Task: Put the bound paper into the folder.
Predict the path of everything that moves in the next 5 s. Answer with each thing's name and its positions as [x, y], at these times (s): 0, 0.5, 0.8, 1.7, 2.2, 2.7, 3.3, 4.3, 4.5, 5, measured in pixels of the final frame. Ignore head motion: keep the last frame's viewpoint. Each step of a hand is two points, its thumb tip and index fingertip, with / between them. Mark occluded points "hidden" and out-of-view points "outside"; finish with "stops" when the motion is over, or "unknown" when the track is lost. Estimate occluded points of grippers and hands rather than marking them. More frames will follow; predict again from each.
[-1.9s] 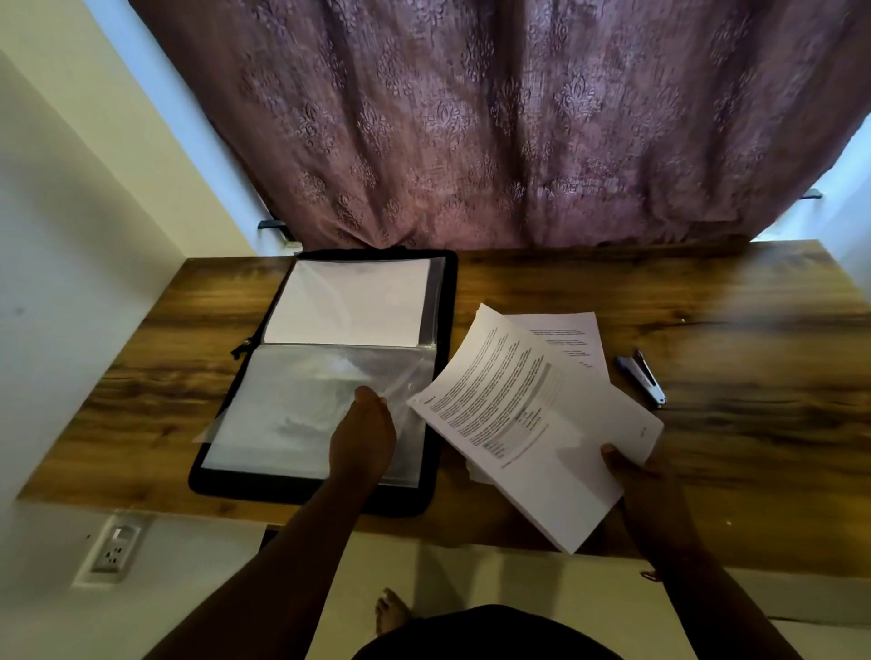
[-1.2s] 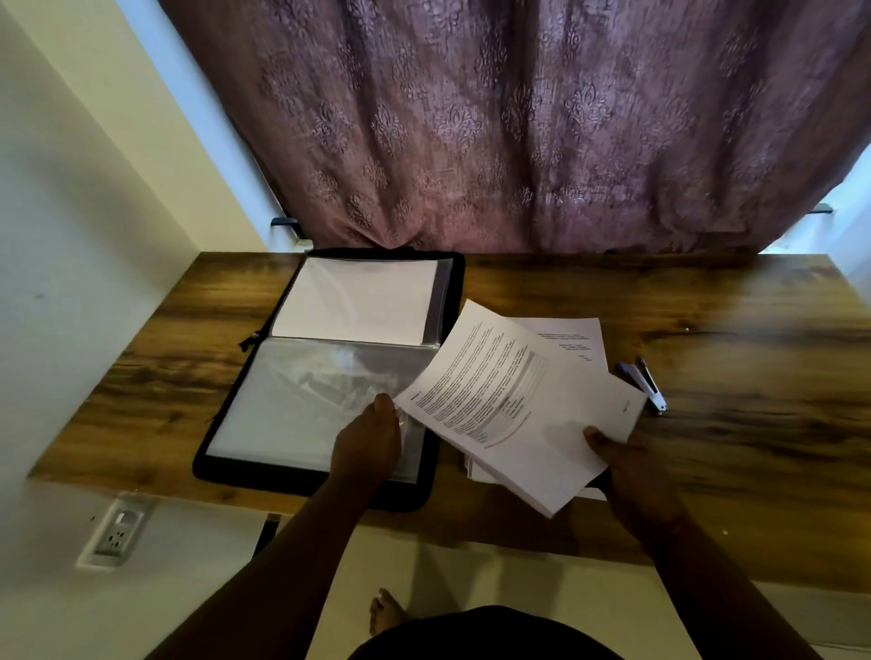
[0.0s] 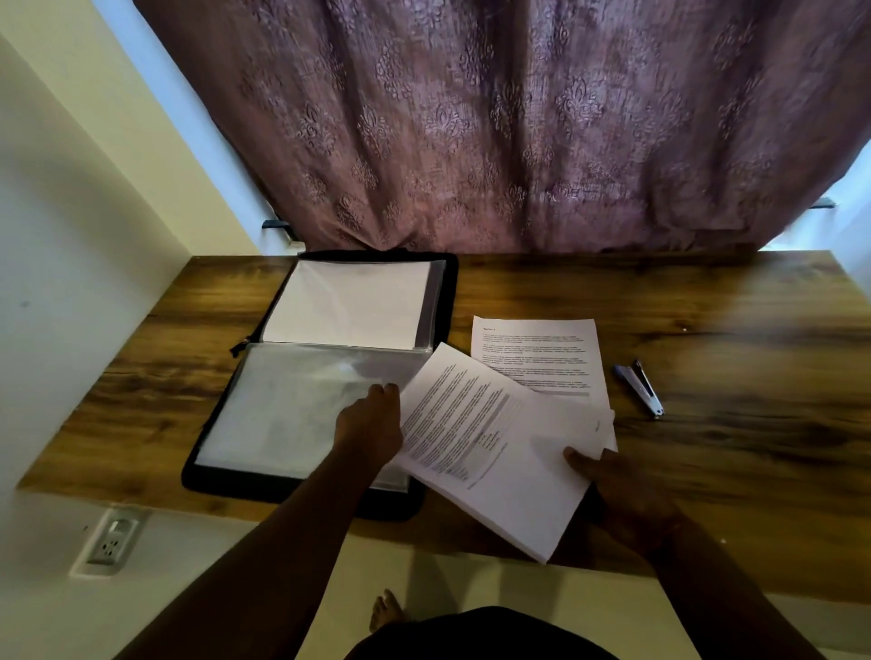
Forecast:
stapled set of printed papers: [497, 446] [490, 416] [485, 410] [388, 411] [350, 409] [302, 403] [302, 407] [291, 316] [305, 301] [340, 302]
left hand: [394, 421]/[390, 395] [400, 373]/[402, 363] [405, 370]/[409, 362] [404, 441]/[396, 425] [405, 442]/[399, 434] [355, 463]/[362, 437] [286, 465]/[293, 412] [212, 327]/[206, 315] [230, 303]/[227, 296] [291, 299]/[276, 272]
right hand: [566, 451]/[560, 440] [566, 453]/[563, 446] [559, 428]/[559, 424] [445, 372]/[446, 367] [436, 387]/[439, 384] [397, 402]/[402, 389] [396, 477]/[381, 425] [375, 298]/[380, 302] [382, 274]/[397, 268] [371, 304]/[396, 285]

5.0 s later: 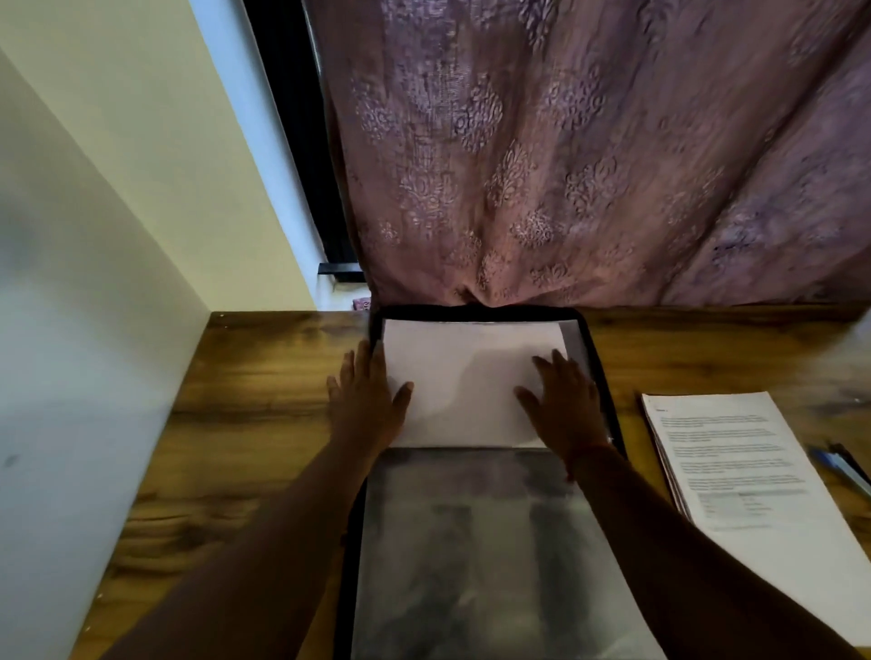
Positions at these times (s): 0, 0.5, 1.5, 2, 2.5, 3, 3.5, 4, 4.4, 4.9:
stapled set of printed papers: [755, 504] [755, 504] [755, 504] [764, 522] [731, 471] [681, 462] [658, 460] [739, 458] [763, 460] [757, 487]
left hand: [405, 384]/[374, 346] [456, 452]/[438, 394] [733, 499]/[678, 441] [718, 490]/[711, 451] [682, 469]/[662, 447] [620, 469]/[606, 454] [604, 471]/[596, 455] [650, 561]/[600, 503] [649, 566]/[609, 524] [637, 583]/[611, 564]
right hand: [518, 388]/[538, 358] [475, 447]/[495, 395] [746, 488]/[755, 436] [777, 496]/[782, 454] [805, 470]/[795, 453] [765, 483]/[749, 464] [723, 517]/[721, 509] [817, 518]/[804, 503] [850, 509]/[825, 495] [854, 529]/[829, 500]

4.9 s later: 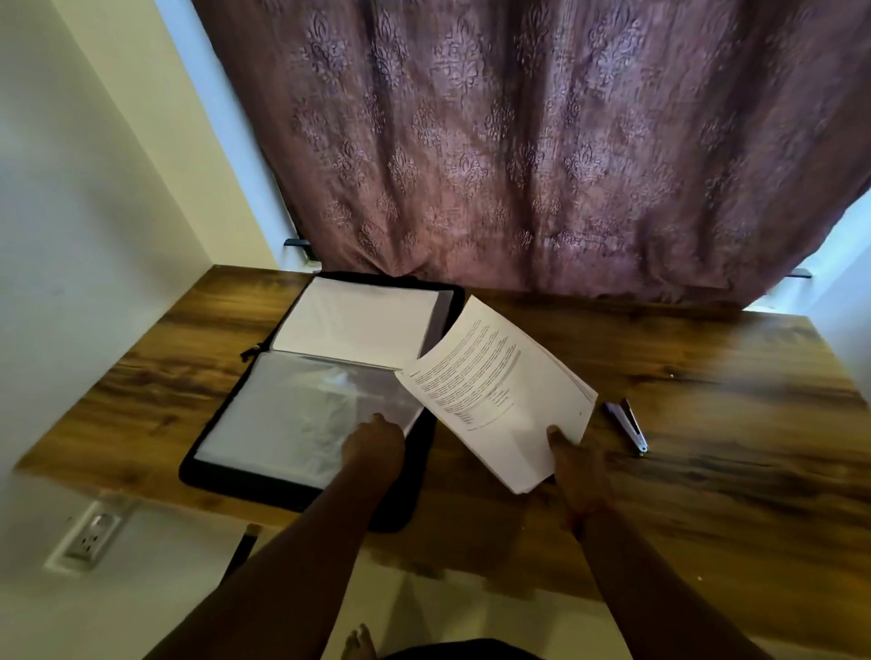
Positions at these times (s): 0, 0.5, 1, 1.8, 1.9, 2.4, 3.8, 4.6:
stapled set of printed papers: [498, 392] [523, 409] [513, 439] [487, 451] [493, 450] [496, 455] [425, 432] [339, 415]
left hand: [390, 442]/[386, 435] [388, 418]/[380, 424] [376, 398]/[370, 401] [395, 454]/[376, 426] [392, 449]/[378, 426] [396, 452]/[381, 441] [403, 450]/[396, 436] [395, 445]/[398, 439]
right hand: [554, 425]/[561, 416] [573, 444]/[581, 431] [567, 477]/[574, 461] [543, 473]/[543, 460] [544, 478]/[546, 464] [552, 506]/[538, 489] [479, 410]/[478, 410] [411, 407]/[421, 406]

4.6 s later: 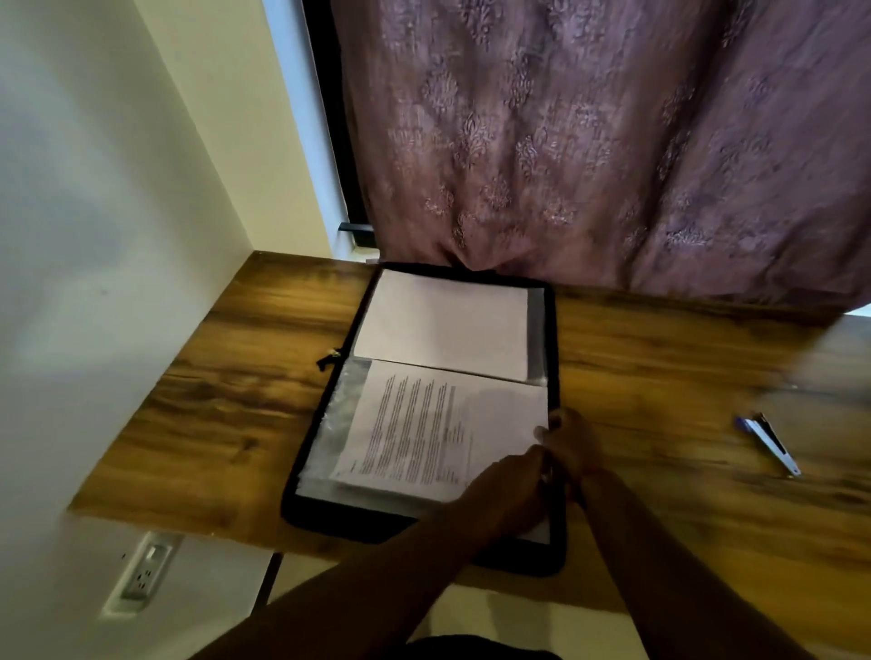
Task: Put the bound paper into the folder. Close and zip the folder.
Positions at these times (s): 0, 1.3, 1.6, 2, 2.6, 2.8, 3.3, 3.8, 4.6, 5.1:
black zip folder with clear sleeves: [438, 392] [438, 392] [438, 392] [438, 392] [446, 387] [447, 370] [438, 389] [439, 415] [455, 422] [451, 420]
stapled set of printed papers: [446, 433] [419, 400] [436, 340] [449, 308] [452, 332] [455, 311] hidden hidden hidden hidden
left hand: [547, 478]/[540, 467] [317, 417]/[332, 410] [340, 306]/[344, 305] [380, 270]/[373, 265] [382, 309]/[371, 312] [380, 292]/[367, 287] [324, 360]/[333, 345] [336, 392]/[341, 377] [386, 387]/[374, 357] [401, 406]/[366, 387]
right hand: [535, 426]/[541, 422] [535, 463]/[530, 445] [552, 348]/[547, 340] [540, 284]/[545, 281] [539, 320]/[549, 322] [549, 308]/[562, 303] [552, 382]/[549, 364] [566, 443]/[539, 418] [500, 429]/[511, 401] [534, 391]/[536, 372]

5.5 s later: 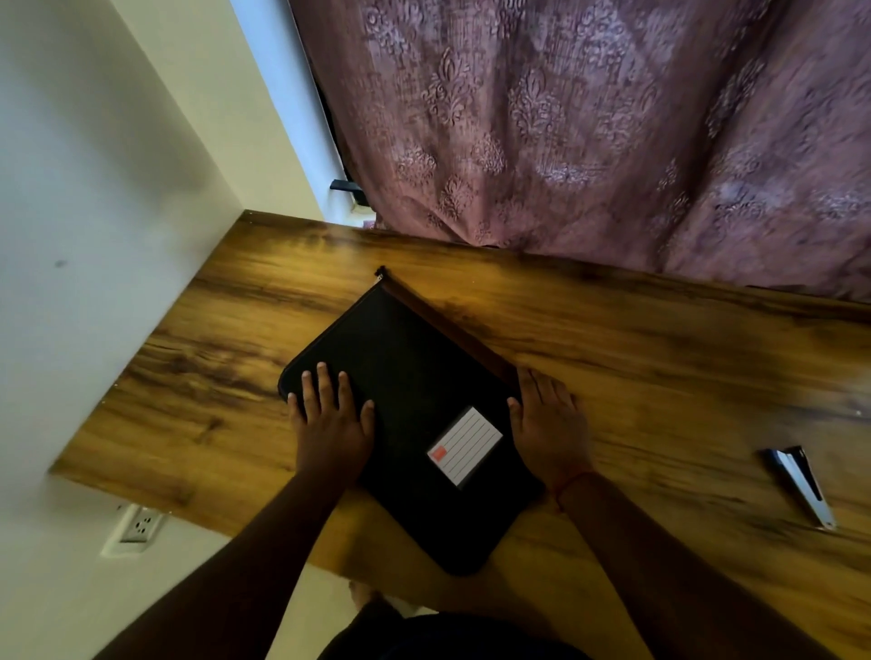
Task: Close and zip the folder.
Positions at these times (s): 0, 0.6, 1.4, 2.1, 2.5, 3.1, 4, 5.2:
black zip folder with clear sleeves: [415, 419] [420, 407] [456, 386] [450, 395] [468, 382] [460, 393] stops
left hand: [368, 399]/[338, 373] [371, 363]/[354, 325] [369, 406]/[348, 402] [399, 402]/[373, 340] [422, 429]/[377, 393] [430, 435]/[411, 375] [423, 437]/[432, 380] [340, 496]/[336, 489]
right hand: [514, 400]/[525, 372] [504, 401]/[524, 376] [410, 383]/[420, 343] [446, 492]/[434, 444] [552, 435]/[508, 406] [485, 458]/[513, 437] [360, 515]/[372, 514] [437, 527]/[438, 533]

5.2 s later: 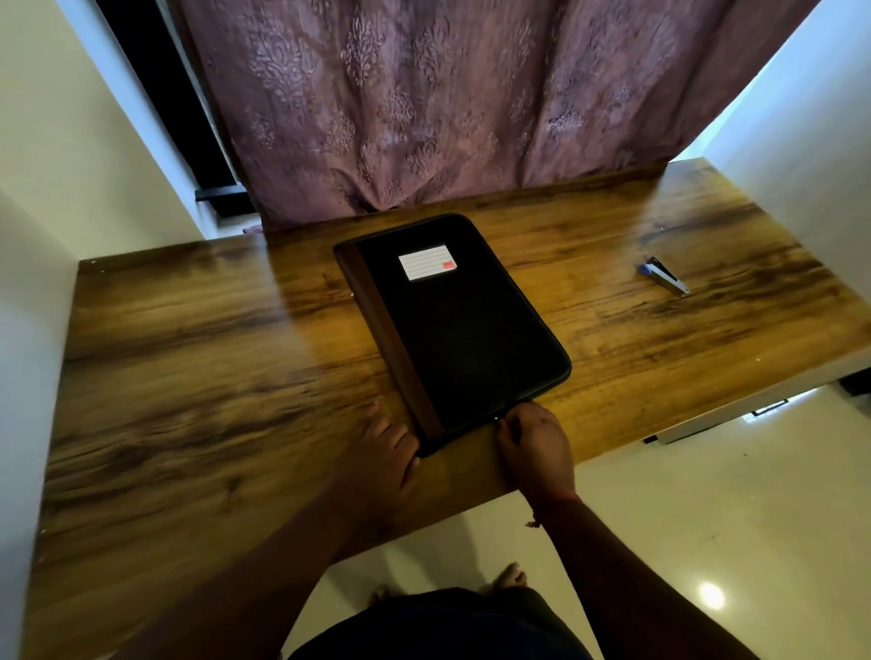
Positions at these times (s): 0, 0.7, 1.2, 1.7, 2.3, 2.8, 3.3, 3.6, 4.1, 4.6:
black zip folder with clear sleeves: [449, 327] [468, 322] [479, 317] [474, 318] [460, 325] [459, 329] [464, 337] [473, 343] [469, 347] [463, 348]
left hand: [413, 458]/[404, 456] [412, 458]/[406, 462] [522, 384]/[482, 350] [534, 394]/[515, 358] [532, 398]/[521, 362] [520, 418]/[517, 381] [517, 448]/[524, 398] [559, 418]/[538, 383] [520, 340]/[491, 309] [526, 342]/[498, 314]
right hand: [503, 427]/[507, 429] [565, 385]/[570, 389] [564, 383]/[562, 384] [567, 385]/[572, 388] [572, 378]/[575, 380] [551, 340]/[560, 342] [524, 287]/[525, 287] [521, 284]/[520, 286] [515, 275]/[518, 277] [481, 236]/[473, 233]

